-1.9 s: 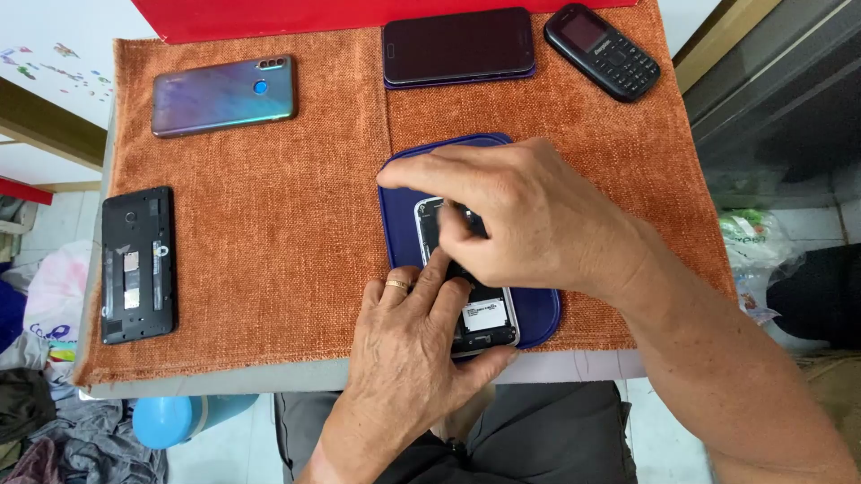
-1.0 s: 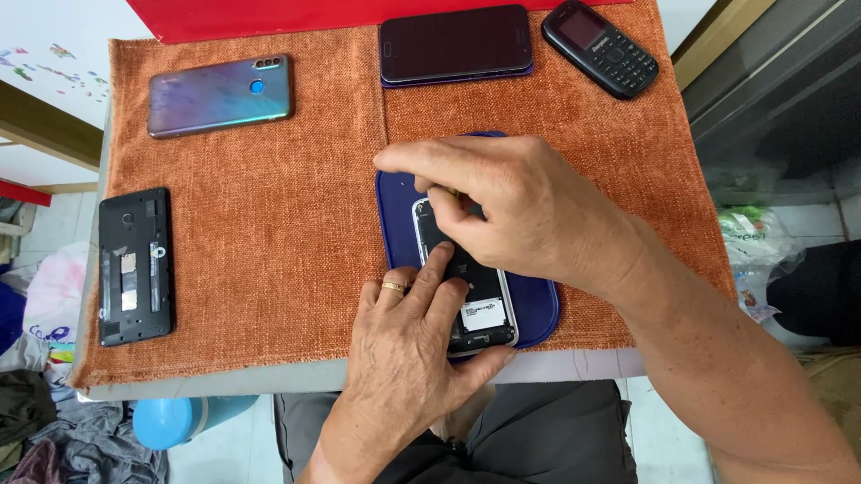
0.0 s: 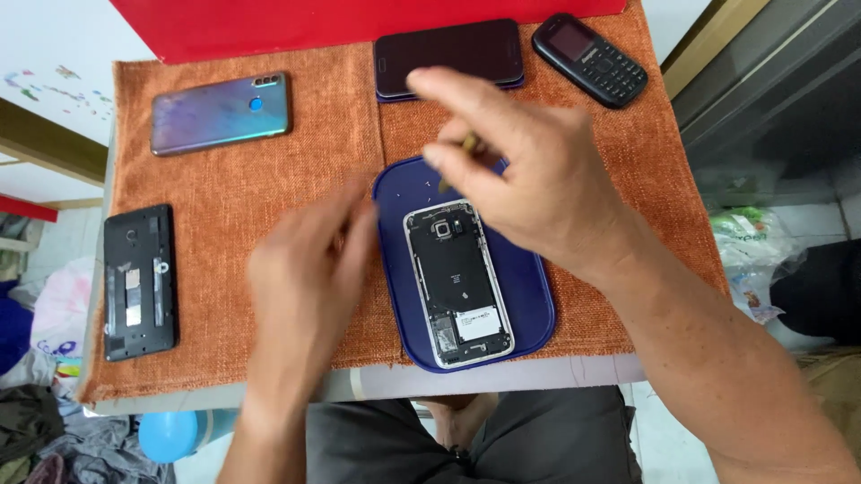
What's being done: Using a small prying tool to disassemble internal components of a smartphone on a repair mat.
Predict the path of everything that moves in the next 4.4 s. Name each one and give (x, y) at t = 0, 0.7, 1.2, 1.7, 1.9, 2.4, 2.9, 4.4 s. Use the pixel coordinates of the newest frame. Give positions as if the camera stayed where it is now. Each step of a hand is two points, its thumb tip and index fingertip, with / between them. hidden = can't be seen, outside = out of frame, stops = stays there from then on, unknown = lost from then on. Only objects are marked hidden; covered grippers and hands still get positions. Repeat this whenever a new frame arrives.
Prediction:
small brass-colored screwdriver: (468, 148) (441, 198) (423, 232) (426, 213) (430, 215) hidden hidden hidden
left hand: (373, 213)/(365, 183) (465, 371)/(441, 328) (464, 371)/(442, 330) (460, 370)/(438, 330) (461, 369)/(437, 330) stops
right hand: (435, 139)/(419, 76) (384, 230)/(367, 204) (386, 225)/(365, 201) (392, 222)/(377, 183) (384, 218)/(392, 190) (406, 221)/(339, 204) (378, 217)/(356, 225) (397, 203)/(345, 216)

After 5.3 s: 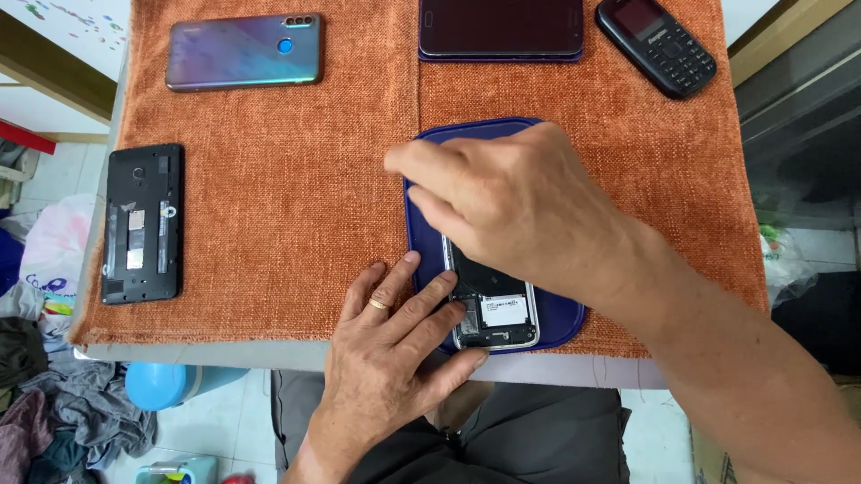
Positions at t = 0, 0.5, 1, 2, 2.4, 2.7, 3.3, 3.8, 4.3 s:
right hand: (421, 169)/(395, 176) (423, 181)/(375, 160) (446, 183)/(387, 167) (437, 195)/(379, 181) (433, 185)/(394, 174) (439, 184)/(392, 177) (440, 182)/(388, 173) (443, 197)/(377, 179) (444, 180)/(417, 183)

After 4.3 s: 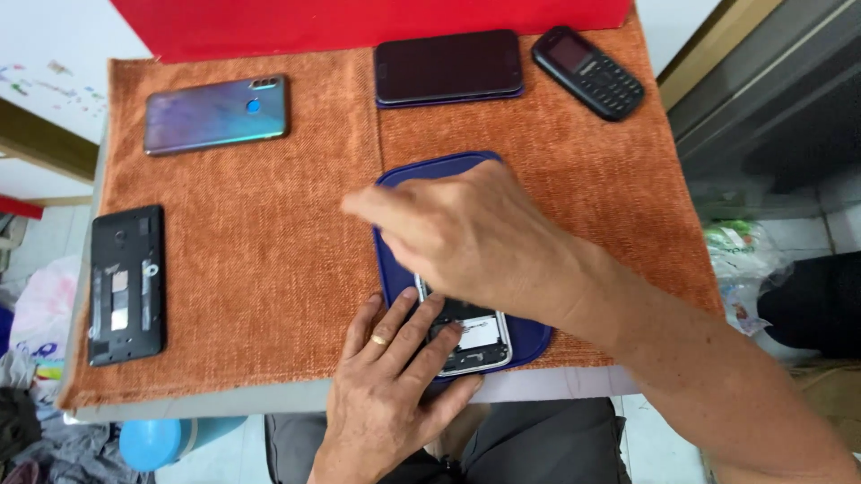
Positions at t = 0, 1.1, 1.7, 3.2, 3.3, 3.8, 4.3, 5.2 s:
right hand: (394, 213)/(367, 219) (391, 221)/(333, 209) (393, 231)/(340, 200) (388, 216)/(343, 208) (395, 225)/(335, 217) (397, 214)/(343, 211) stops

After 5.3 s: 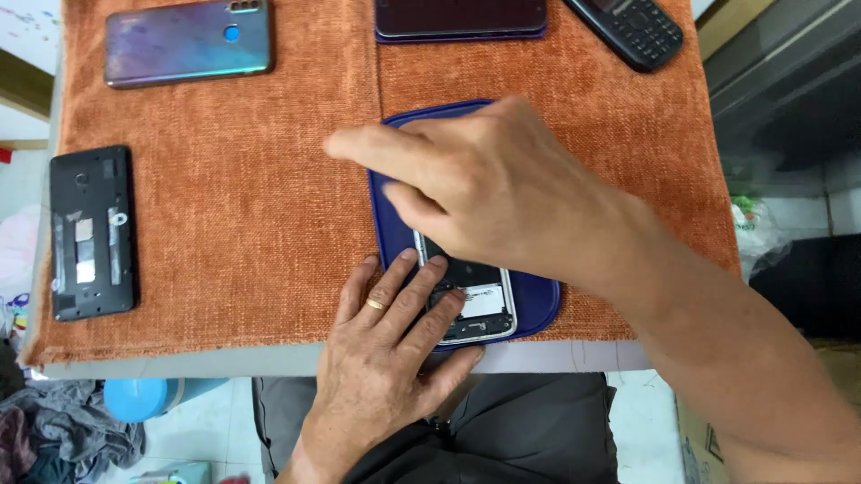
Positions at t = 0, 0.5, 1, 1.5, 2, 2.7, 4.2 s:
right hand: (393, 159)/(338, 150) (383, 167)/(339, 148) (391, 189)/(335, 163) (380, 158)/(350, 116) (392, 171)/(326, 154) (393, 191)/(322, 155) (390, 180)/(334, 157)

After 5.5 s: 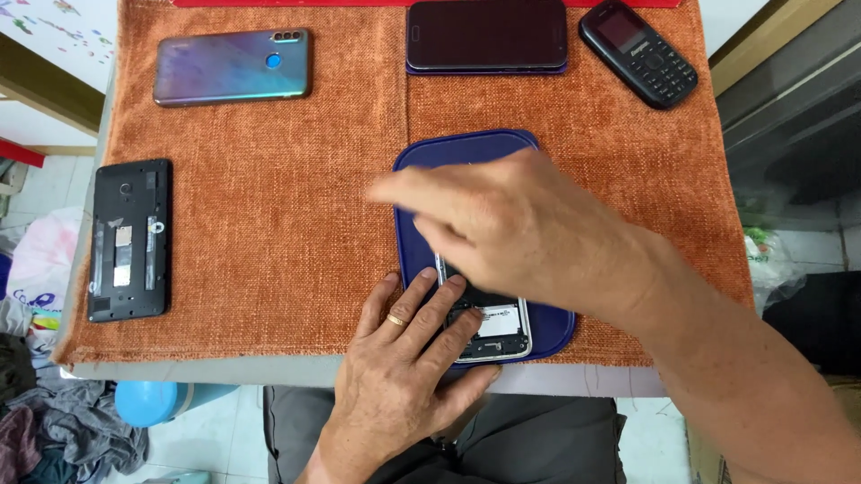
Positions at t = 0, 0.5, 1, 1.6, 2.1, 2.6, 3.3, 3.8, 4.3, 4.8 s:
right hand: (425, 199)/(389, 195) (416, 188)/(389, 189) (417, 202)/(354, 183) (426, 197)/(361, 182) (428, 198)/(360, 180) (419, 198)/(375, 175) (428, 191)/(364, 177) (412, 189)/(373, 171) (427, 202)/(359, 193) (422, 188)/(369, 174)

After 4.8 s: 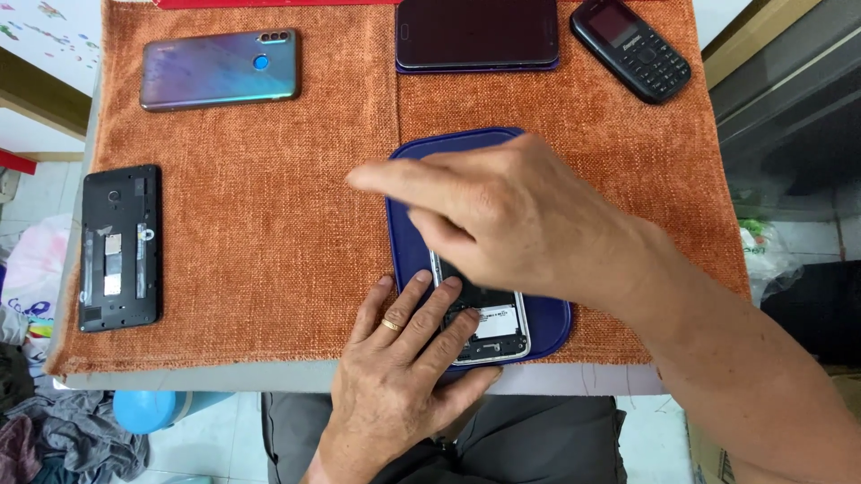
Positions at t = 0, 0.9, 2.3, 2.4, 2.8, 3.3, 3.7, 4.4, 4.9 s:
right hand: (412, 190)/(357, 177) (421, 211)/(347, 146) (410, 196)/(437, 204) (422, 198)/(370, 188) (416, 215)/(384, 205) (407, 196)/(353, 166) (415, 207)/(346, 177) (408, 203)/(355, 183) (417, 197)/(352, 183)

